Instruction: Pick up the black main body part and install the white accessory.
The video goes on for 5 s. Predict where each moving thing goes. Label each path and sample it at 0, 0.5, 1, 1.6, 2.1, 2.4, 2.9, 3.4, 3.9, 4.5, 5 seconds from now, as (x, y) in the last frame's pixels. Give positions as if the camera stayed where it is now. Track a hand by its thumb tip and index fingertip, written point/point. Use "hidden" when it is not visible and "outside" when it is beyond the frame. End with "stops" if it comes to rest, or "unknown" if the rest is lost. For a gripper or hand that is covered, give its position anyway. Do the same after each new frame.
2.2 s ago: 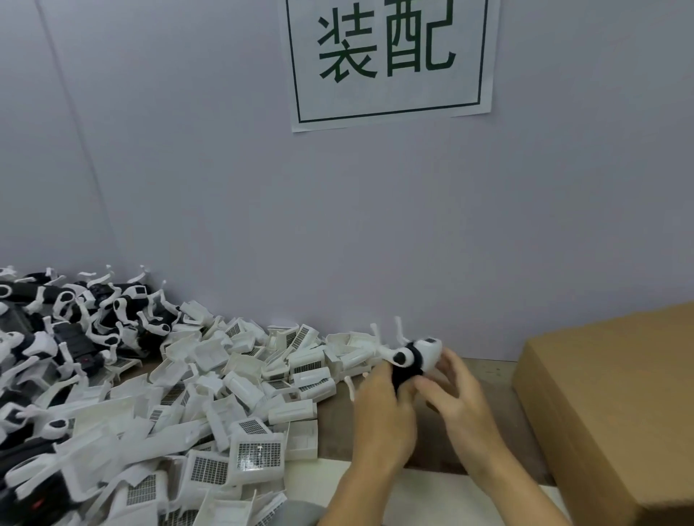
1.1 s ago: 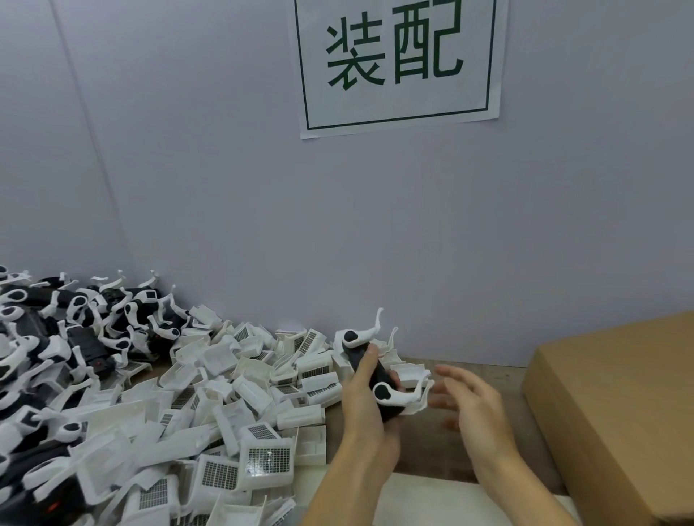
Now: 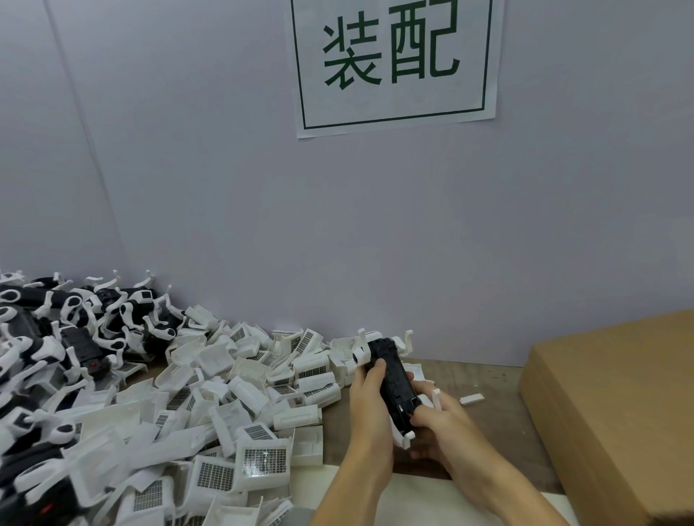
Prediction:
black and white robot dog body: (394, 383) (391, 382) (389, 385) (387, 385) (387, 383) (381, 383) (372, 387) (368, 375) (373, 380) (389, 377) (428, 369)
white cover with grid pattern: hidden hidden hidden hidden hidden hidden hidden hidden (462, 409) (473, 384) (442, 384)
left hand: (383, 364)/(394, 359) (382, 365)/(392, 359) (376, 368)/(387, 364) (379, 369)/(388, 365) (379, 367)/(388, 361) (368, 367)/(383, 369) (357, 376)/(373, 369) (357, 359)/(378, 355) (384, 351)/(394, 361) (407, 353)/(406, 367) (422, 361)/(435, 352)
right hand: (406, 413)/(391, 384) (399, 407)/(388, 384) (401, 419)/(382, 387) (396, 409)/(383, 383) (400, 416)/(384, 383) (392, 413)/(376, 389) (432, 426)/(408, 406) (407, 398)/(393, 404) (459, 398)/(457, 373) (448, 372)/(462, 371) (416, 368)/(421, 377)

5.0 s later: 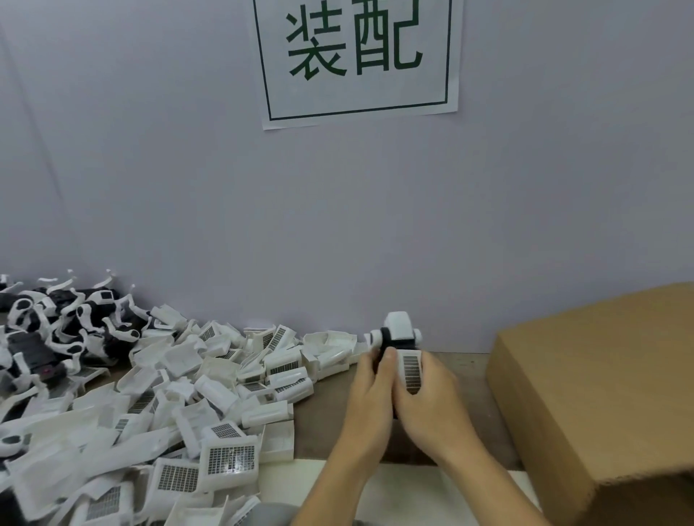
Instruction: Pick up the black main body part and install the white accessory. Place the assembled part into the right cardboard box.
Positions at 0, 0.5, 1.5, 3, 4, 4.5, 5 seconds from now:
black and white robot dog body: (397, 358) (382, 365) (394, 380) (372, 374) (406, 357) (381, 356) (444, 291)
white cover with grid pattern: (410, 372) (391, 384) (393, 378) (367, 364) (410, 355) (385, 353) (448, 287)
left hand: (390, 351)/(404, 342) (390, 360)/(389, 355) (386, 352)/(401, 359) (353, 354)/(386, 363) (379, 351)/(402, 373) (370, 322)/(369, 328) (299, 309)/(317, 303)
right hand: (385, 358)/(390, 367) (371, 379)/(373, 379) (395, 353)/(380, 362) (370, 369)/(369, 349) (401, 363)/(393, 360) (381, 373)/(372, 325) (432, 314)/(446, 327)

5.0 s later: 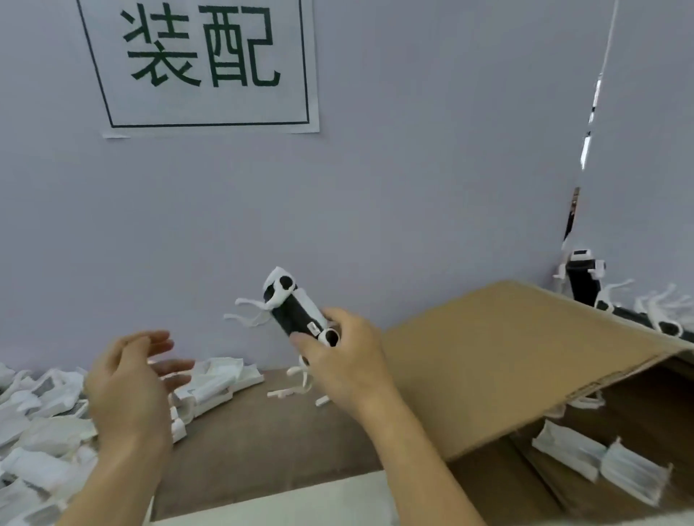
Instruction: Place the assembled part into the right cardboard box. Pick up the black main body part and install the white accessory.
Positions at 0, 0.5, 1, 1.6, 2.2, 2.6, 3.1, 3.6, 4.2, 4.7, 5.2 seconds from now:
black and white robot dog body: (298, 312) (664, 312) hidden hidden hidden hidden hidden hidden hidden hidden hidden
black and white robot dog body: hidden hidden hidden hidden outside (72, 331) (254, 391) (231, 398) (238, 399) (246, 397) (265, 400)
left hand: (151, 346)/(172, 337) (237, 390)/(254, 393) (246, 378)/(249, 380) outside outside (44, 282)/(40, 312) (281, 422)/(290, 413) (239, 379)/(253, 379) (240, 380)/(245, 370) (255, 411)/(262, 389) (267, 417)/(265, 395)
right hand: (296, 334)/(309, 345) (434, 284)/(421, 292) (297, 411)/(276, 405) (277, 424)/(255, 427) (280, 420)/(261, 421) (270, 416)/(247, 421) (270, 345)/(234, 370) (222, 437)/(229, 372) (229, 445)/(228, 423) (228, 418)/(252, 365) (247, 386)/(262, 377)

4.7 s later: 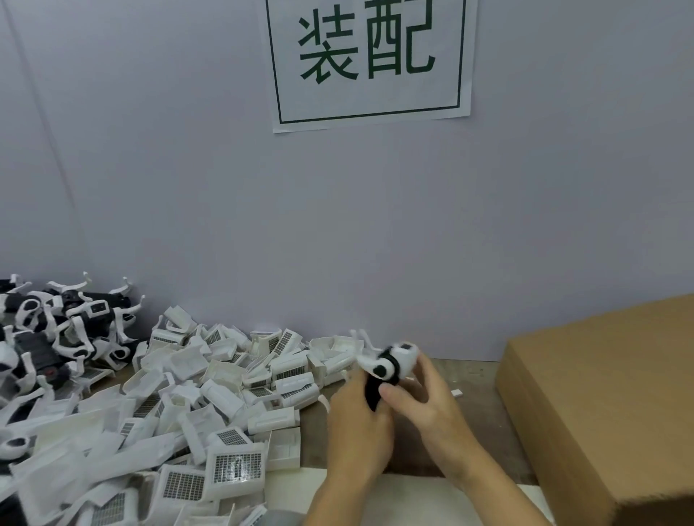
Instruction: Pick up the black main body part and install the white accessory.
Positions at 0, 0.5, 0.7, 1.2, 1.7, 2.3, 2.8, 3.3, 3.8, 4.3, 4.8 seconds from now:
black and white robot dog body: (382, 376) (399, 383) (355, 372) (343, 385) (368, 383) stops
left hand: (387, 392)/(397, 372) (399, 400)/(398, 378) (341, 361)/(357, 363) (344, 360)/(356, 368) (350, 368)/(382, 379) (358, 366)/(380, 377) (358, 365)/(382, 374) (356, 365)/(381, 376) stops
right hand: (369, 392)/(387, 347) (388, 366)/(396, 360) (409, 369)/(399, 362) (399, 371)/(386, 385) (371, 397)/(361, 397) (378, 425)/(355, 400) (371, 410)/(356, 391) (373, 422)/(354, 392) (370, 416)/(355, 398) (363, 395)/(353, 394) (378, 429)/(354, 404)

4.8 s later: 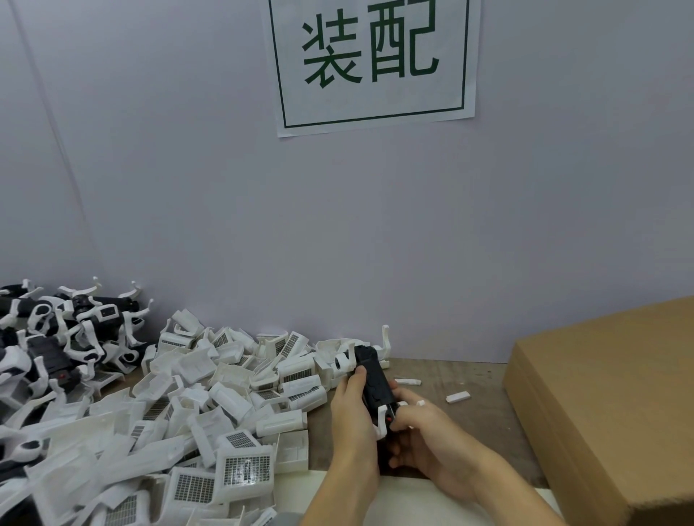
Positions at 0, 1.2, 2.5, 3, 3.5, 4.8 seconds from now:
black and white robot dog body: (375, 387) (399, 371) hidden hidden hidden (373, 387)
white cover with grid pattern: (245, 472) (245, 472) hidden hidden hidden (368, 375)
right hand: (386, 431)/(361, 406) (384, 376)/(394, 367) unknown

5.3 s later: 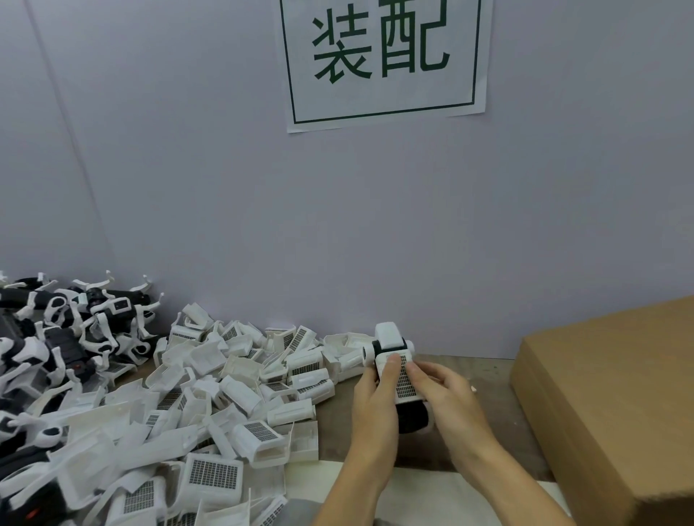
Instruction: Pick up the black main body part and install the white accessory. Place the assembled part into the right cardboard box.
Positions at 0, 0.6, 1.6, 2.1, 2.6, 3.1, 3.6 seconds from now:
black and white robot dog body: (399, 382) (415, 387) (422, 378) (419, 377) (409, 379) (413, 356) outside
white cover with grid pattern: (399, 376) (414, 384) (420, 373) (419, 374) (409, 375) (417, 349) hidden
left hand: (396, 355)/(409, 354) (406, 358)/(429, 371) (417, 370)/(427, 366) (415, 366)/(420, 355) (404, 359)/(415, 365) (387, 362)/(411, 362) (394, 393)/(423, 402)
right hand: (401, 362)/(395, 362) (413, 357)/(399, 363) (425, 351)/(406, 364) (421, 356)/(407, 360) (415, 354)/(403, 364) (409, 370)/(414, 381) outside

